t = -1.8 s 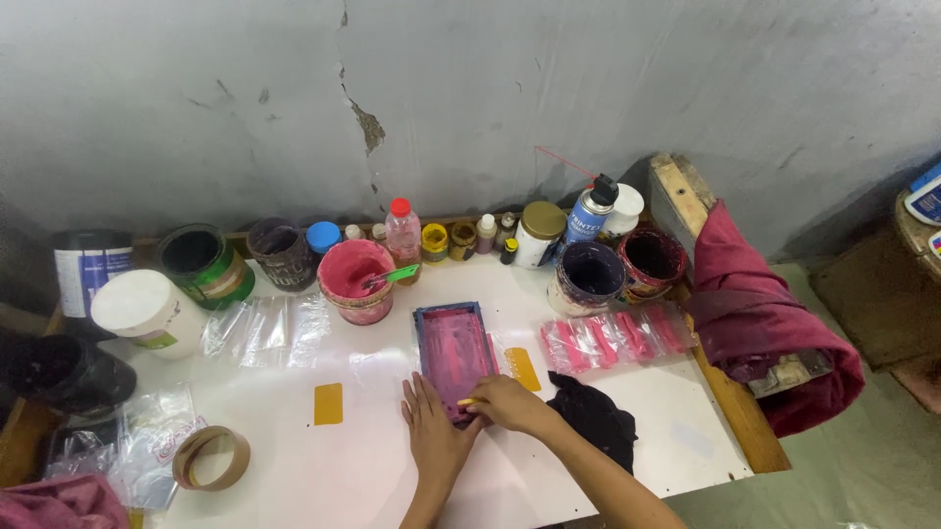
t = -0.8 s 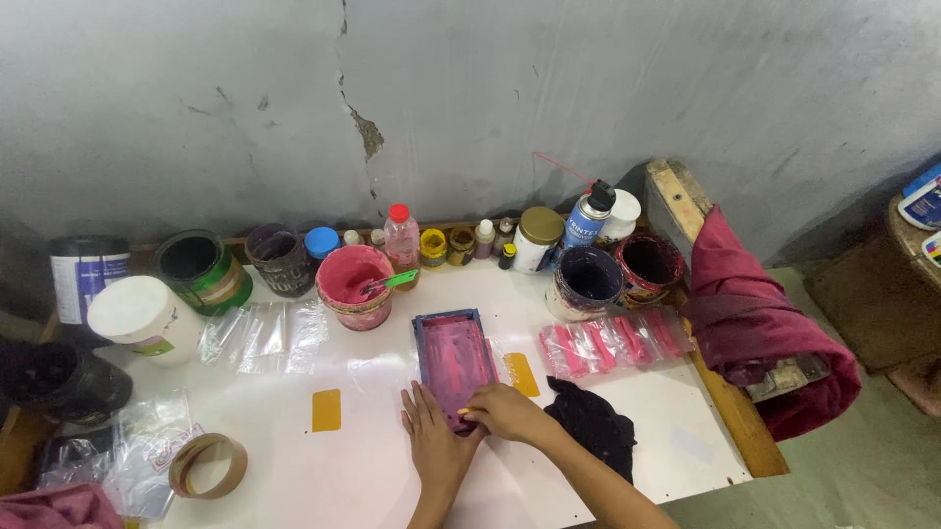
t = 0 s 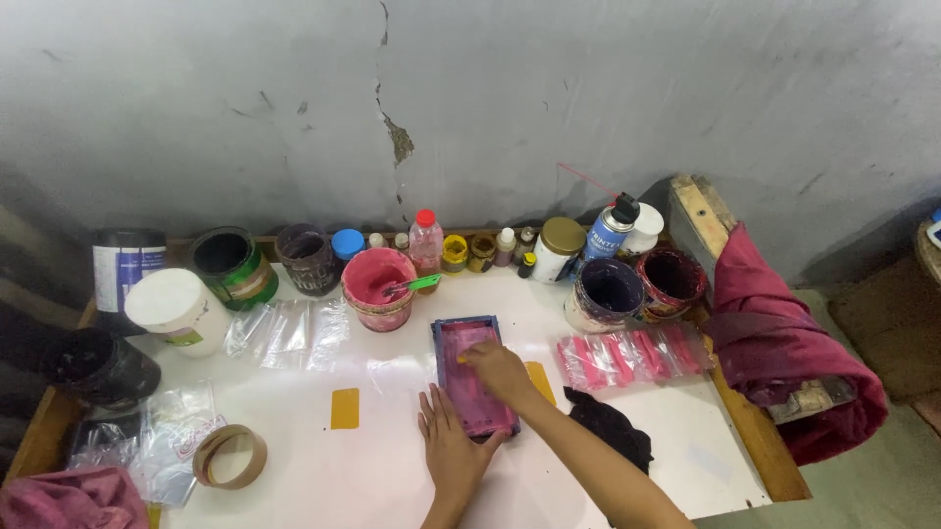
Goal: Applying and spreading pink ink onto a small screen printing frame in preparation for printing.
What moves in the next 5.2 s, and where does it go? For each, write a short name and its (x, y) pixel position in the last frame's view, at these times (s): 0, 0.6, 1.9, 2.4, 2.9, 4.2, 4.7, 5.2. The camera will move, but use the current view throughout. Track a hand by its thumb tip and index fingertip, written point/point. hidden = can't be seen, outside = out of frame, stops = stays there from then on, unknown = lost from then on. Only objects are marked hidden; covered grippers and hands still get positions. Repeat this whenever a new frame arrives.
small yellow squeegee: (462, 359) (472, 387) (464, 337) (473, 375) (483, 390) (457, 342) (460, 335) (470, 394)
right hand: (482, 368)/(459, 359) (481, 386)/(471, 385) (474, 342)/(459, 337) (485, 382)/(473, 373) (480, 389)/(484, 400) (459, 342)/(466, 350) (456, 335)/(466, 341) (479, 402)/(470, 396)

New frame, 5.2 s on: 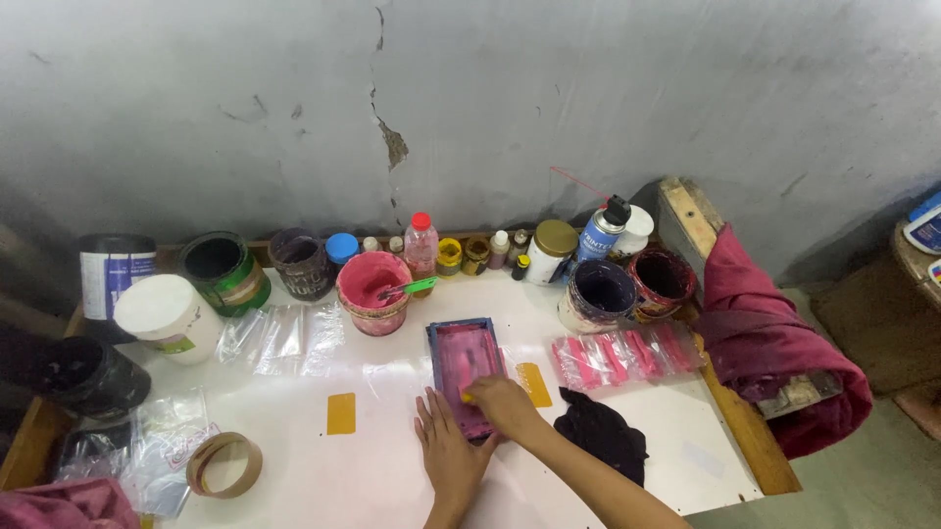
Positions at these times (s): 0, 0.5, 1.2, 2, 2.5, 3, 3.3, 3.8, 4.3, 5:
small yellow squeegee: (466, 397) (471, 407) (462, 374) (458, 387) (473, 368) (458, 357) (463, 382) (483, 362) (457, 356) (450, 340)
left hand: (502, 432)/(434, 391) (465, 425)/(444, 381) (443, 395)/(437, 366) stops
right hand: (475, 404)/(466, 399) (479, 411)/(467, 406) (465, 372)/(461, 373) (469, 392)/(453, 383) (478, 365)/(470, 372) (477, 359)/(462, 358) (477, 391)/(473, 390) (485, 370)/(498, 378) (460, 365)/(467, 374) (467, 347)/(462, 353)

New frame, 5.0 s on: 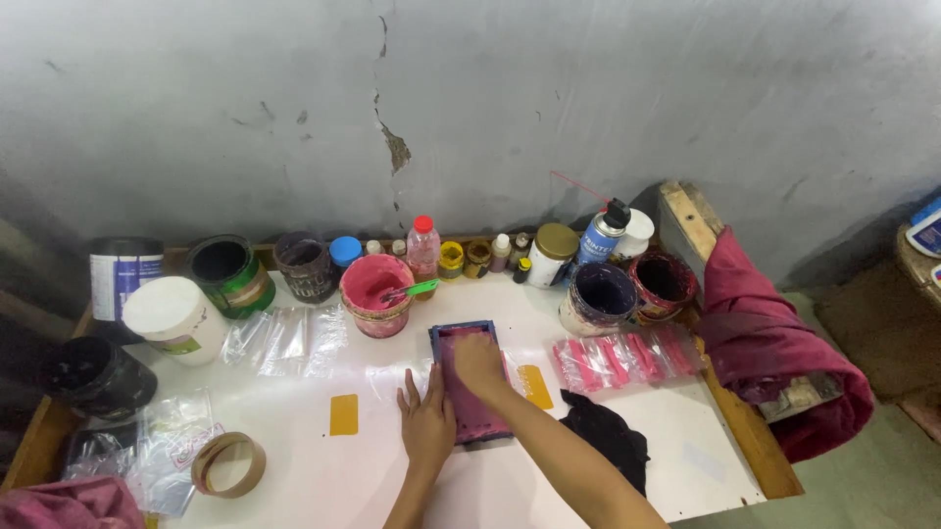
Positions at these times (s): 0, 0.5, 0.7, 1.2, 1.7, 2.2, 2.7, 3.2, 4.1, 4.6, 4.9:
small yellow squeegee: (454, 342) (451, 342) (452, 341) (454, 338) (463, 386) (476, 413) (461, 397) (459, 376) (455, 343) (463, 390) (473, 404)
right hand: (471, 348)/(466, 355) (465, 348)/(463, 352) (472, 338)/(468, 337) (467, 336)/(462, 340) (476, 390)/(468, 386) (478, 412)/(480, 411) (469, 409)/(472, 413) (465, 379)/(463, 371) (457, 343)/(451, 341) (478, 397)/(462, 387) (482, 404)/(484, 414)

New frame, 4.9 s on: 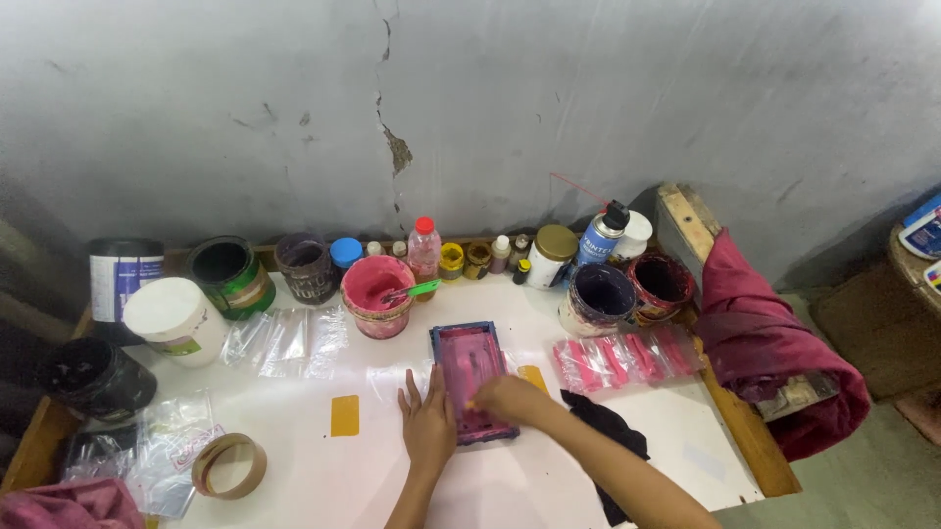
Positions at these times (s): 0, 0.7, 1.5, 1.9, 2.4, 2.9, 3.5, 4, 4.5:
small yellow squeegee: (472, 406) (470, 366) (475, 353) (470, 364) (475, 408) (473, 358) (463, 345) (456, 335) (463, 371)
right hand: (482, 405)/(484, 415) (482, 371)/(468, 365) (472, 352)/(469, 345) (478, 370)/(468, 364) (476, 410)/(480, 413) (481, 368)/(475, 369) (455, 365)/(457, 372) (455, 334)/(464, 339) (473, 377)/(463, 371)

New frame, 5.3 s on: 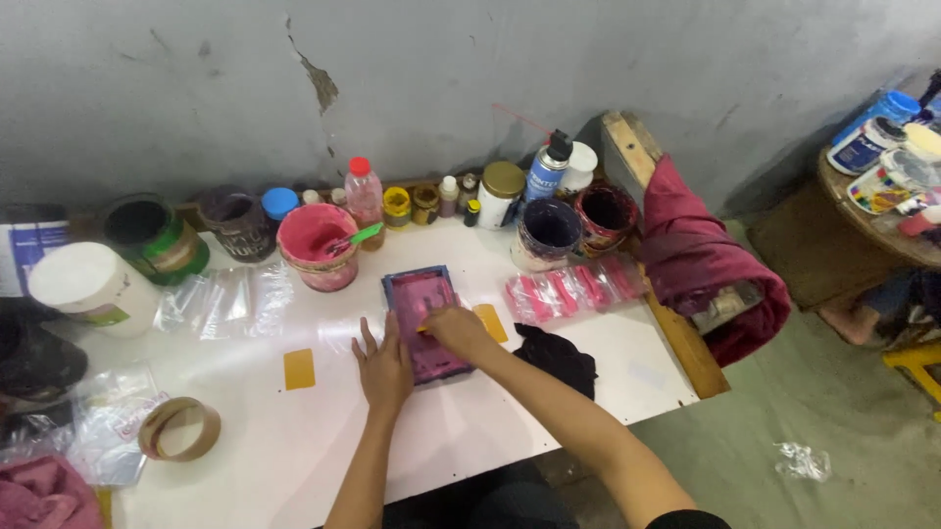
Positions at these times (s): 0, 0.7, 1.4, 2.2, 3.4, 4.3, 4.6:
small yellow squeegee: (423, 328) (461, 287) (438, 275) (421, 304) (423, 296) (437, 306) hidden
left hand: (401, 345)/(393, 317) (411, 354)/(390, 326) (459, 373)/(400, 333) (459, 370)/(395, 332) (459, 371)/(396, 333) (461, 371)/(396, 333) (452, 376)/(403, 335)
right hand: (423, 330)/(425, 333) (457, 299)/(457, 290) (435, 283)/(436, 284) (429, 307)/(420, 302) (425, 298)/(423, 293) (441, 309)/(455, 321) (422, 327)/(423, 327)

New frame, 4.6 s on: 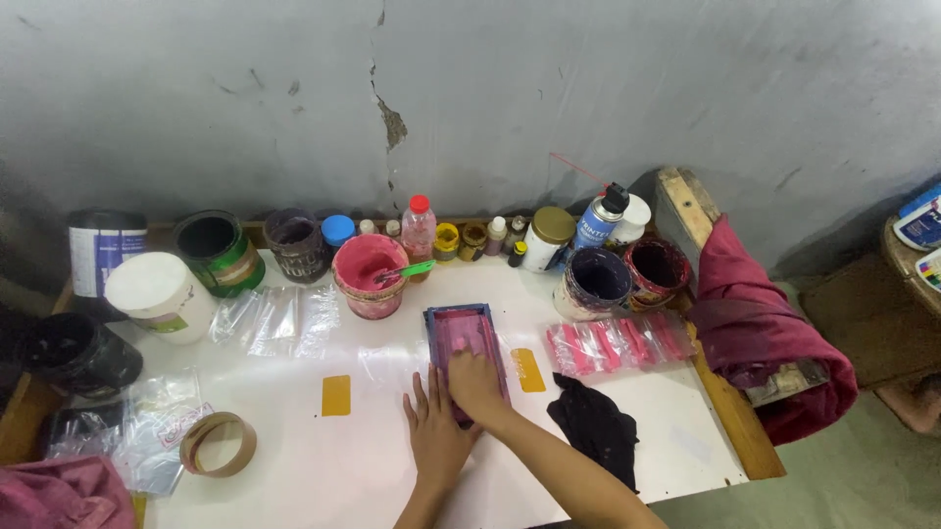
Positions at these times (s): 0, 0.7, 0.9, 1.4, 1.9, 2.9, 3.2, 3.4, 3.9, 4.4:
small yellow squeegee: hidden hidden hidden (451, 320) (451, 346) (462, 322) (468, 357) (474, 381) (479, 362) (468, 350)
right hand: (459, 364)/(460, 364) (470, 341)/(468, 336) (453, 356)/(456, 356) (453, 322)/(459, 323) (465, 350)/(450, 340) (465, 324)/(459, 324) (480, 361)/(470, 355) (482, 390)/(473, 383) (482, 366)/(488, 380) (453, 360)/(458, 356)

